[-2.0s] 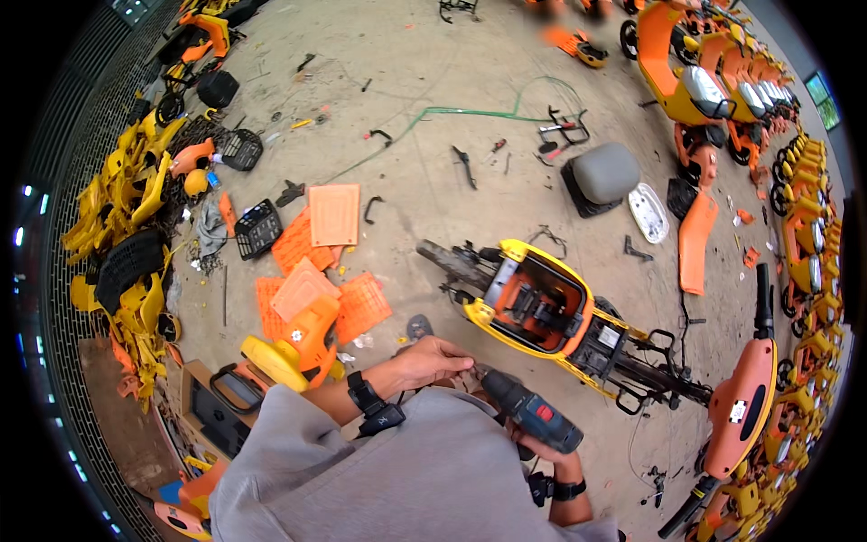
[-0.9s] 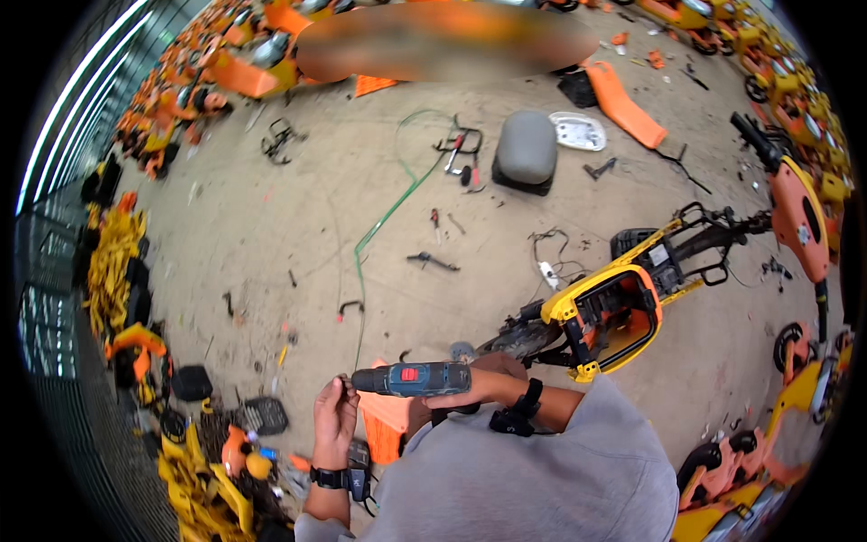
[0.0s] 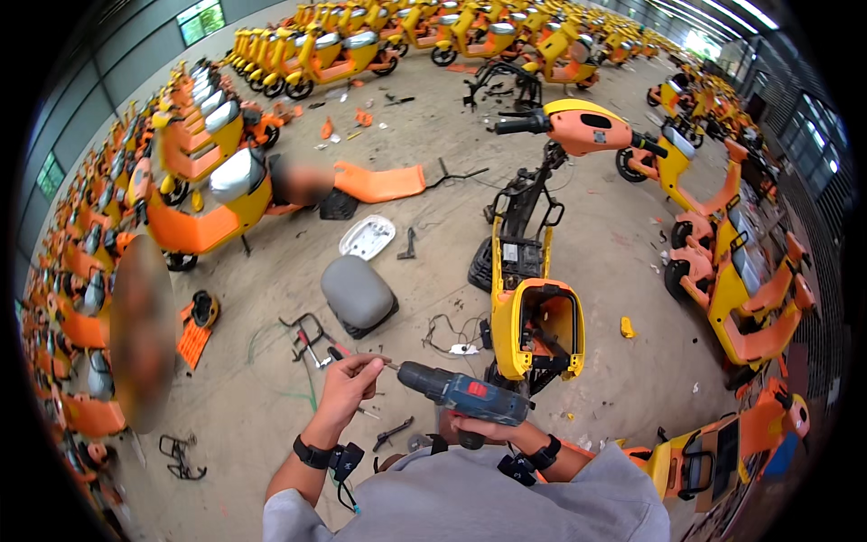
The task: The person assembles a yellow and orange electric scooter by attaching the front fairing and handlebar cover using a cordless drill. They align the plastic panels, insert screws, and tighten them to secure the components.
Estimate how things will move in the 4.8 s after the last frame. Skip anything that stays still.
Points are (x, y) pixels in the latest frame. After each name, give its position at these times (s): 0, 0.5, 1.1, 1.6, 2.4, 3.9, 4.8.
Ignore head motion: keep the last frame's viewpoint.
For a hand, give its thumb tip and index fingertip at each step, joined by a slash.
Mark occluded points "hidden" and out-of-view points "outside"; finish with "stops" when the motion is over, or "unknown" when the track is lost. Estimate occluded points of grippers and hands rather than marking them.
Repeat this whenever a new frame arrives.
blue and black cordless drill: (466, 393) (541, 317) (560, 310) (577, 203) (573, 174) (581, 165) (536, 285)
small dark screw: (385, 360) hidden hidden hidden (559, 127) (562, 125) hidden
left hand: (381, 361)/(389, 363) (424, 230)/(432, 226) (547, 140)/(540, 123) (563, 148)/(546, 117) (555, 137)/(549, 117) (557, 141)/(551, 117) (494, 203)/(500, 207)
right hand: (456, 425)/(452, 418) (514, 332)/(513, 320) (531, 307)/(542, 297) (554, 202)/(554, 200) (554, 177)/(555, 177) (565, 172)/(564, 168) (514, 284)/(518, 281)

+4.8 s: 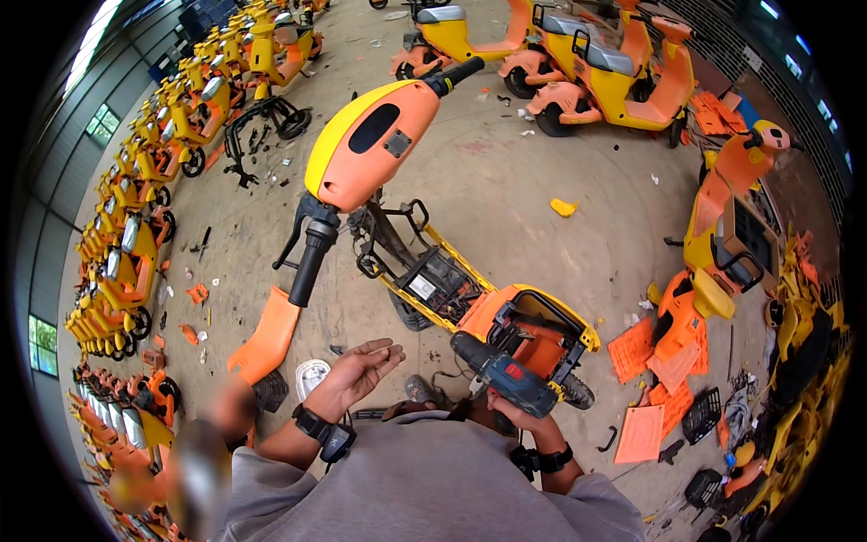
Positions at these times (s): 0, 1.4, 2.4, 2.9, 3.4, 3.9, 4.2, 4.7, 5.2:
blue and black cordless drill: (507, 375) (306, 343) (388, 394) (376, 377) (411, 311) (424, 275) (385, 270) stops
left hand: (382, 354)/(390, 344) (260, 366)/(265, 361) (296, 234)/(305, 233) (295, 232)/(305, 232) (362, 277)/(361, 271) (375, 274)/(373, 271) (375, 273)/(373, 269) (366, 267)/(366, 261) (333, 185)/(311, 156)
right hand: (490, 400)/(490, 392) (327, 366)/(330, 355) (375, 397)/(378, 398) (358, 379)/(364, 387) (403, 319)/(418, 322) (431, 291)/(447, 283) (418, 254)/(438, 247) (371, 201)/(359, 200) (368, 203)/(365, 191)

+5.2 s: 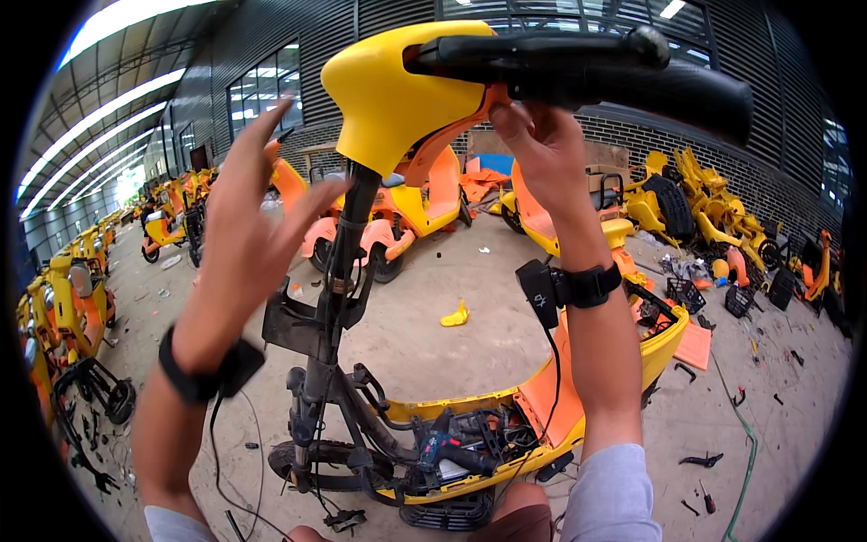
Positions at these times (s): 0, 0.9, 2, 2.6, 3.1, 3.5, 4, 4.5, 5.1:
yellow and orange handlebar cover: (410, 95) (406, 92) (403, 91) (405, 97) (417, 94) (422, 112) (421, 108) (407, 99) (394, 94)
left hand: (326, 197)/(278, 118) (412, 116)/(380, 34) (400, 166)/(347, 140) (407, 168)/(350, 138) (410, 166)/(347, 136) (413, 166)/(346, 134) (412, 165)/(346, 131) (409, 169)/(344, 124) (409, 167)/(346, 122)
right hand: (486, 119)/(493, 79) (444, 108)/(471, 73) (447, 111)/(488, 72) (451, 85)/(474, 68) (390, 223)/(374, 210) (372, 184)/(349, 164) (378, 209)/(367, 189) (452, 323)/(445, 312) (503, 141)/(496, 129)

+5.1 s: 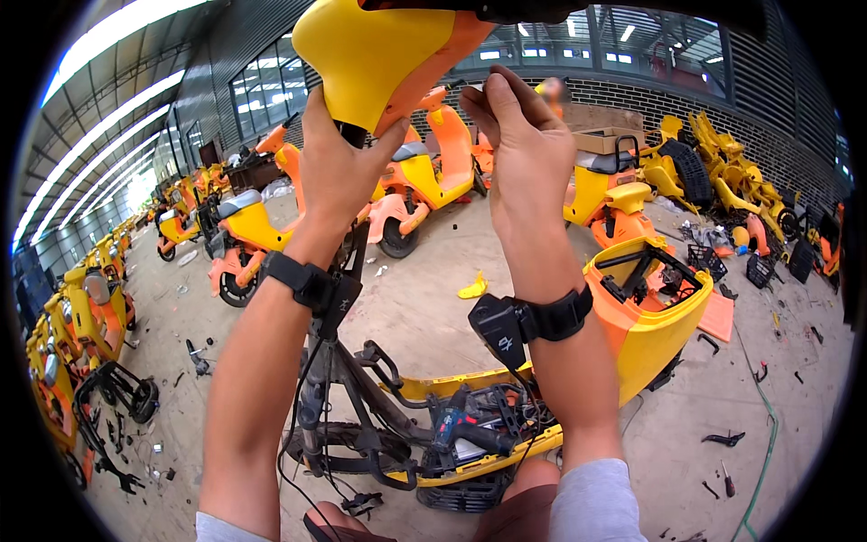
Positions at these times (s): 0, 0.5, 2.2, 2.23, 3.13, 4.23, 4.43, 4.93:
small dark screw: (492, 70) (442, 66) (443, 56) stops
right hand: (497, 83)/(490, 74) (443, 82)/(446, 70) (443, 66)/(453, 65) (444, 66)/(454, 66) (445, 62)/(448, 61) (447, 59)/(447, 63) (458, 59)/(439, 65) (450, 369)/(448, 361)

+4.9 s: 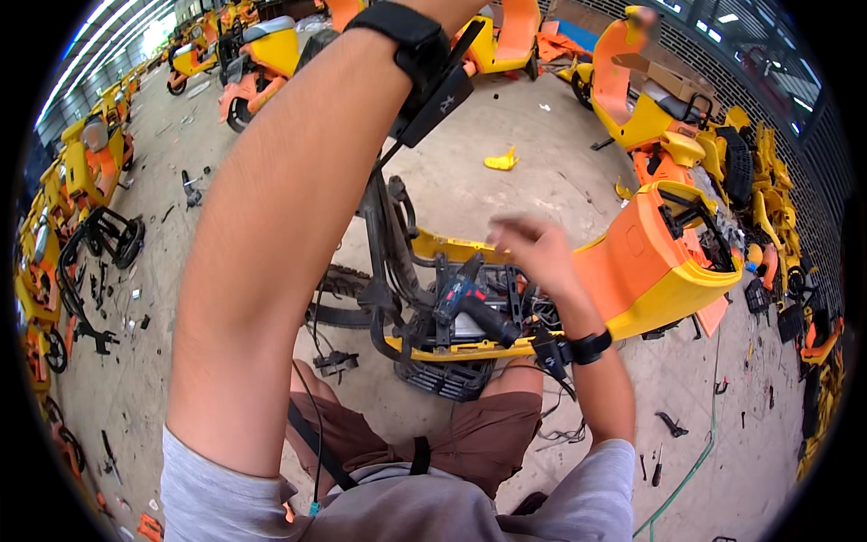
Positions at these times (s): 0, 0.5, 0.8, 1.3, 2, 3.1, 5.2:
blue and black cordless drill: (461, 295) (459, 295) (490, 238) (697, 116) (688, 87) (678, 85) (437, 299)
right hand: (500, 234)/(495, 224) (469, 320)/(481, 305) (483, 269)/(493, 247) (622, 109)/(617, 83) (601, 74)/(599, 46) (595, 65)/(600, 49) (443, 321)/(456, 303)

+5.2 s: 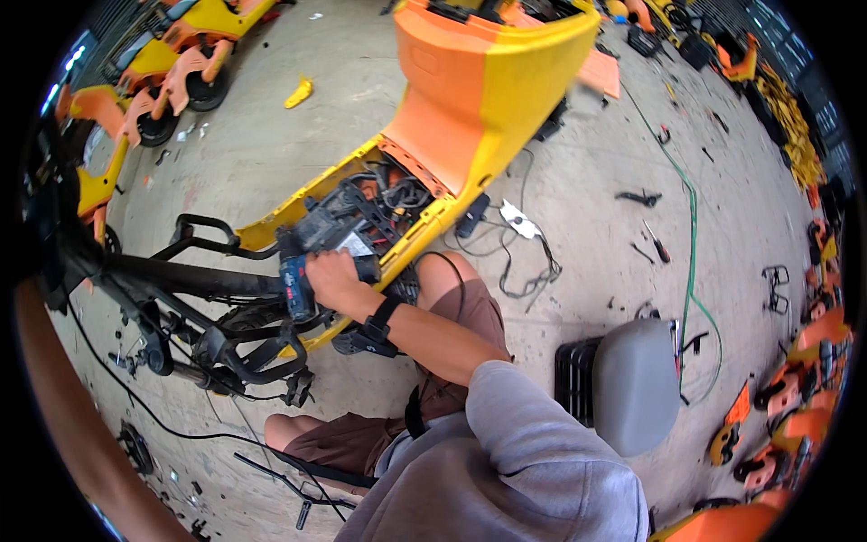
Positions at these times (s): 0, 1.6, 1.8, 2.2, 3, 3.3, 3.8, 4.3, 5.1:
right hand: (322, 289)/(318, 264) (464, 298)/(465, 294) (466, 295)/(466, 293) (477, 229)/(486, 222) unknown

